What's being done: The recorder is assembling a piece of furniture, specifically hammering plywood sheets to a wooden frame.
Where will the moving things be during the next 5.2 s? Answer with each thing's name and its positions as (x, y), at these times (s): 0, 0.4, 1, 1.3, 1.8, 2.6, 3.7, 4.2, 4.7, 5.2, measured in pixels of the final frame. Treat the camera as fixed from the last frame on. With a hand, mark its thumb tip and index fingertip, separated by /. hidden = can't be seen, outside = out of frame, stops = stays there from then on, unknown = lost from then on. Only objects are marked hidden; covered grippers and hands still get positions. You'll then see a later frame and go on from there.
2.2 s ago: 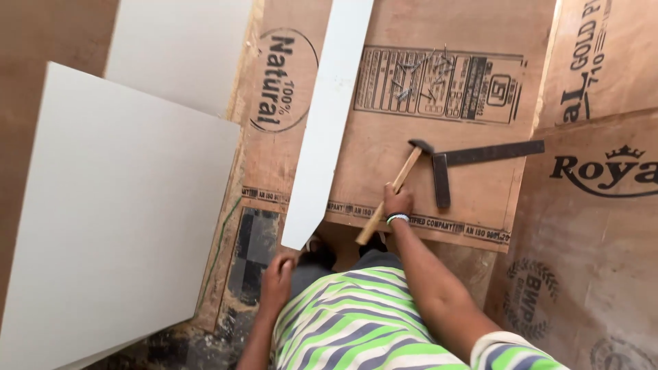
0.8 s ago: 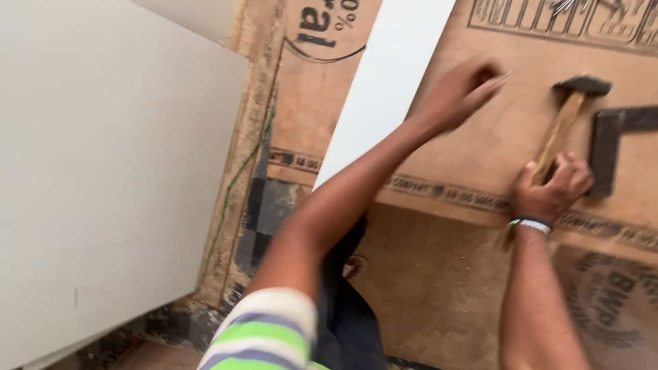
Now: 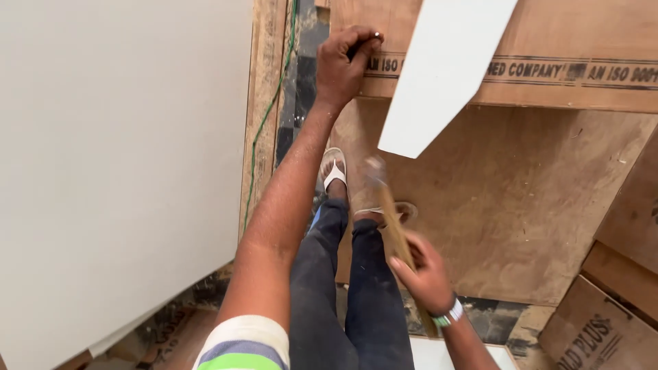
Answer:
wooden-handled hammer: (399, 236) (490, 219) (439, 159) (432, 141) (424, 138) (424, 131) (442, 104) (503, 169) (407, 127) (421, 128)
small steel nail: (377, 36) (378, 48) (383, 49) (384, 50) (388, 52) (386, 53) (386, 53) (386, 53) hidden hidden
left hand: (377, 44)/(378, 40) (379, 52)/(377, 49) (383, 52)/(381, 48) (385, 54)/(383, 49) (387, 53)/(384, 49) (371, 39)/(365, 28) (344, 23)/(351, 40) stops
right hand: (395, 264)/(402, 238) (462, 239)/(473, 226) (429, 204)/(421, 192) (423, 190)/(418, 172) (411, 185)/(413, 167) (406, 181)/(410, 161) (409, 178)/(410, 171) (414, 177)/(415, 170) (407, 163)/(412, 161) (403, 167)/(412, 165)

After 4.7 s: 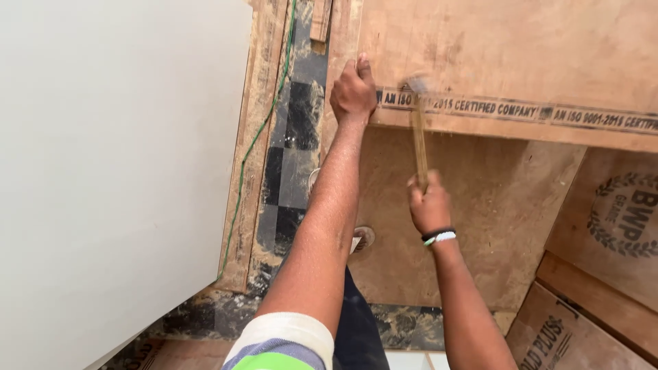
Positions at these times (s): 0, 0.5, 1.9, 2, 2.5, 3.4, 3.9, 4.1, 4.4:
wooden-handled hammer: (421, 149) (429, 150) (428, 136) (444, 138) (445, 130) (646, 25) (644, 26) (649, 21) (641, 24)
left hand: (364, 58)/(362, 73) (362, 56)/(362, 71) (360, 57)/(360, 68) (361, 55)/(359, 65) (362, 57)/(363, 72) (416, 34)/(396, 4) outside outside outside
right hand: (422, 179)/(424, 177) (414, 183)/(421, 181) (426, 171)/(429, 172) (428, 176)/(431, 172) (441, 161)/(444, 164) (632, 64)/outside (636, 59)/outside stops

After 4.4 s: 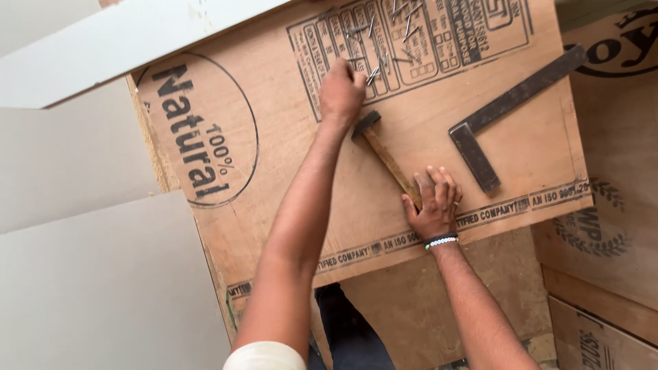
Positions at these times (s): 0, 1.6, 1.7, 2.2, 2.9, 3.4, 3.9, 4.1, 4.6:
wooden-handled hammer: (394, 171) (399, 181) (367, 204) (337, 212) (332, 213) (293, 238) (248, 241) (256, 231) (233, 241)
small steel nail: (355, 61) (201, 167) (203, 168) (206, 180) (211, 189) (214, 188) (216, 188) (218, 187) hidden
left hand: (361, 73)/(351, 76) (203, 171)/(200, 165) (204, 171)/(202, 167) (207, 183)/(206, 179) (211, 191)/(209, 187) (215, 191)/(212, 186) (217, 189)/(212, 185) (219, 188)/(215, 183) (218, 204)/(195, 192)
right hand: (405, 194)/(418, 173) (399, 212)/(406, 213) (365, 231)/(371, 236) (339, 239)/(336, 248) (335, 236)/(334, 244) (291, 270)/(297, 261) (252, 270)/(258, 263) (257, 273)/(261, 265) (239, 284)/(241, 272)

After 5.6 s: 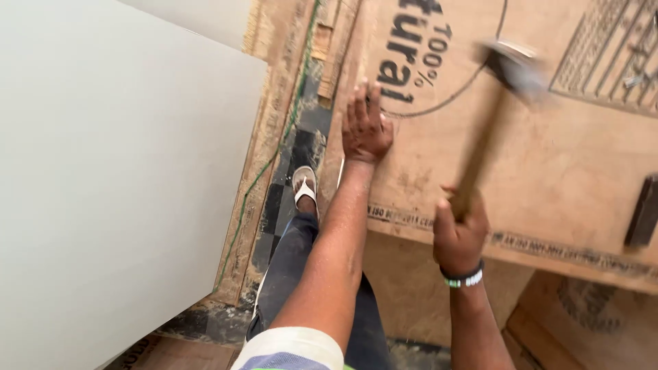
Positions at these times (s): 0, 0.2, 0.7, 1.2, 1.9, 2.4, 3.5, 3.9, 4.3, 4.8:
wooden-handled hammer: (481, 149) (428, 159) (425, 160) (418, 163) (509, 187) (476, 197) (441, 158) (425, 163) (433, 167) (430, 167)
right hand: (442, 201)/(443, 188) (422, 201)/(420, 198) (423, 200)/(421, 195) (418, 198)/(418, 191) (443, 198)/(445, 194) (430, 192)/(430, 187) (430, 183)/(434, 195) (415, 186)/(416, 194) (426, 194)/(431, 193) (423, 194)/(426, 193)

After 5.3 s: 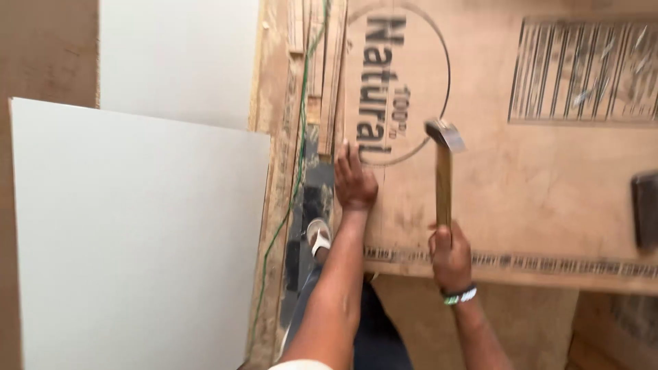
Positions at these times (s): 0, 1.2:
wooden-handled hammer: (444, 192) (501, 166)
left hand: (362, 168)/(354, 141) (428, 112)/(414, 51)
right hand: (440, 227)/(428, 226) (498, 182)/(528, 174)

